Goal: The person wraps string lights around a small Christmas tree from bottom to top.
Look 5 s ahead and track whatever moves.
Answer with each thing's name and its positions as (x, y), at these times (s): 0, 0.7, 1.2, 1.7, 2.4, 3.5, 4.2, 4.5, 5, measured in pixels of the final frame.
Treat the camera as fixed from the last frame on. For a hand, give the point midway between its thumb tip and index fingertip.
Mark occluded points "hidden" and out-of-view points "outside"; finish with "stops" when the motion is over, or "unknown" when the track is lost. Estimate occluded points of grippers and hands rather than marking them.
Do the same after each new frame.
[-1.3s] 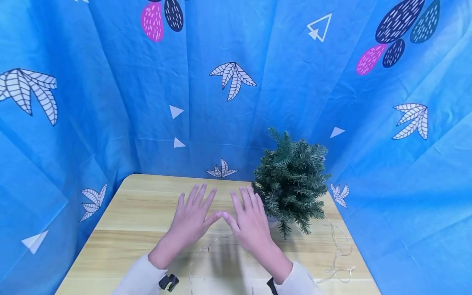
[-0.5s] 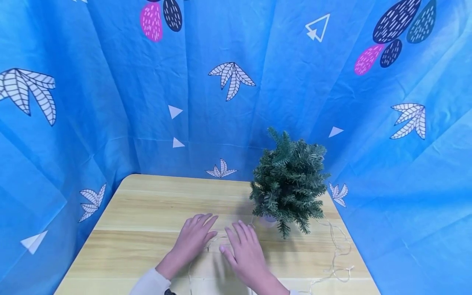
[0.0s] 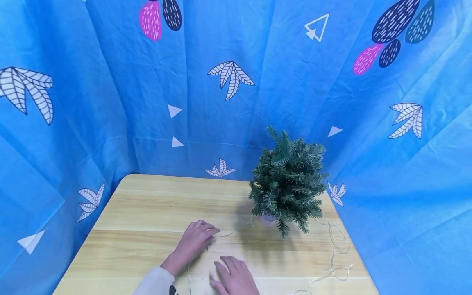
white string lights: (330, 271) (309, 287) (296, 291) (231, 265) (246, 247) (267, 240) (300, 227) (290, 220) (297, 211)
left hand: (213, 236) (214, 239) (212, 244) (209, 245) (208, 251) (209, 246) (217, 215) (221, 206) (231, 192)
right hand: (210, 273) outside (222, 289) (238, 263) (252, 247) (281, 241) (316, 232) (324, 230) (341, 227)

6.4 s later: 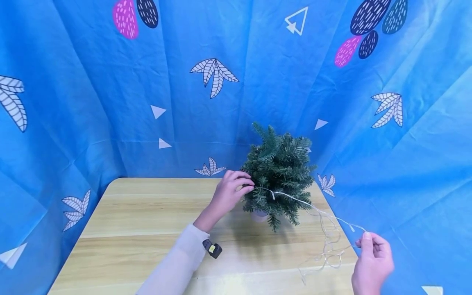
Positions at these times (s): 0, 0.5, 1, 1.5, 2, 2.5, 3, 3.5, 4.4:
white string lights: (313, 207) (317, 216) (321, 217) (320, 219) (315, 223) (310, 218) (313, 216) (310, 213) (308, 211)
left hand: (251, 187) (258, 194) (279, 209) (307, 218) (309, 221) (300, 217) (290, 207) (282, 200) (265, 189)
right hand: (364, 233) (377, 243) (355, 235) (331, 229) (317, 226) (308, 226) (318, 229) (326, 232) (339, 235)

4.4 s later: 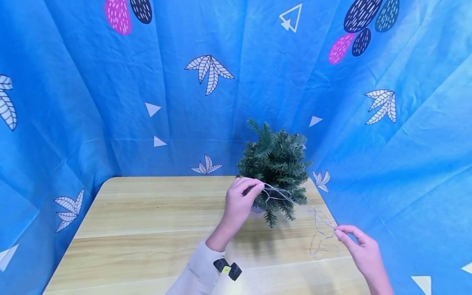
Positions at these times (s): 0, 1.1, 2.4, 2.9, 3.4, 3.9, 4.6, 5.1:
white string lights: (304, 207) (321, 208) (326, 204) (314, 202) (308, 206) (305, 193) (307, 189) (309, 186)
left hand: (261, 185) (295, 216) (312, 227) (302, 220) (301, 215) (299, 210) (305, 201) (317, 143)
right hand: (334, 230) (377, 190) (369, 143) (355, 133) (338, 125) (317, 119) (314, 123) (320, 125)

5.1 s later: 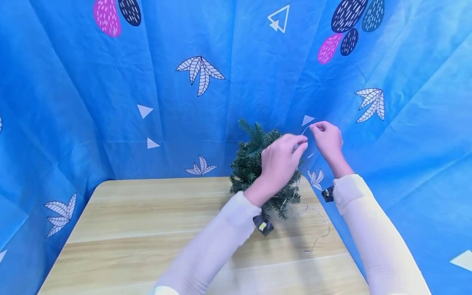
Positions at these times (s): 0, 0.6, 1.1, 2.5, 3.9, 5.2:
white string lights: (301, 184) (298, 169) (300, 169) (322, 141) (306, 170) (312, 178)
left hand: (306, 141) (311, 119) (314, 123) (307, 112) (283, 117) (305, 158)
right hand: (310, 124) (314, 122) (317, 123) (329, 167) (324, 178) (314, 176)

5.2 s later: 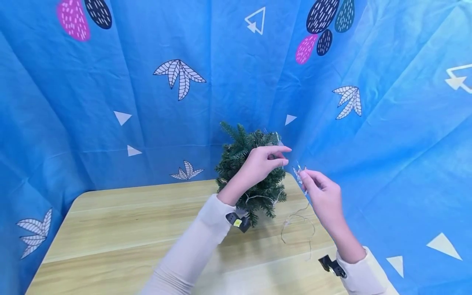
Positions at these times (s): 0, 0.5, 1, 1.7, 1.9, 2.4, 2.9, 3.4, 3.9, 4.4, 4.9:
white string lights: (295, 176) (293, 173) (291, 164) (282, 144) (276, 140) (264, 140) (255, 146) (248, 151) (243, 166) (242, 181) (248, 197)
left hand: (288, 157) (290, 164) (284, 137) (265, 95) (258, 89) (235, 89) (214, 91) (202, 98) (194, 118) (195, 147) (205, 165)
right hand: (297, 175) (293, 176) (292, 179) (289, 181) (286, 183) (282, 184) (280, 187) (281, 192) (276, 202) (283, 208) (300, 209)

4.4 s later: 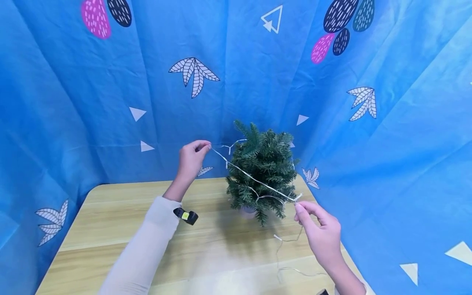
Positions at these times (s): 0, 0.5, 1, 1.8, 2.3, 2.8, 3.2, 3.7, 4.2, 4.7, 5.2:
white string lights: (254, 179) (260, 196) (273, 182) (274, 183) (278, 185) (262, 179) (263, 180) (261, 179) (256, 176) (325, 172) (327, 171)
left hand: (208, 145) (218, 163) (231, 169) (241, 170) (260, 176) (313, 184) (315, 185) (314, 170) (318, 146) (316, 136) (310, 131)
right hand: (295, 208) (313, 210) (345, 201) (353, 193) (336, 190) (314, 189) (312, 191) (321, 197) (327, 206) (330, 211) (339, 217)

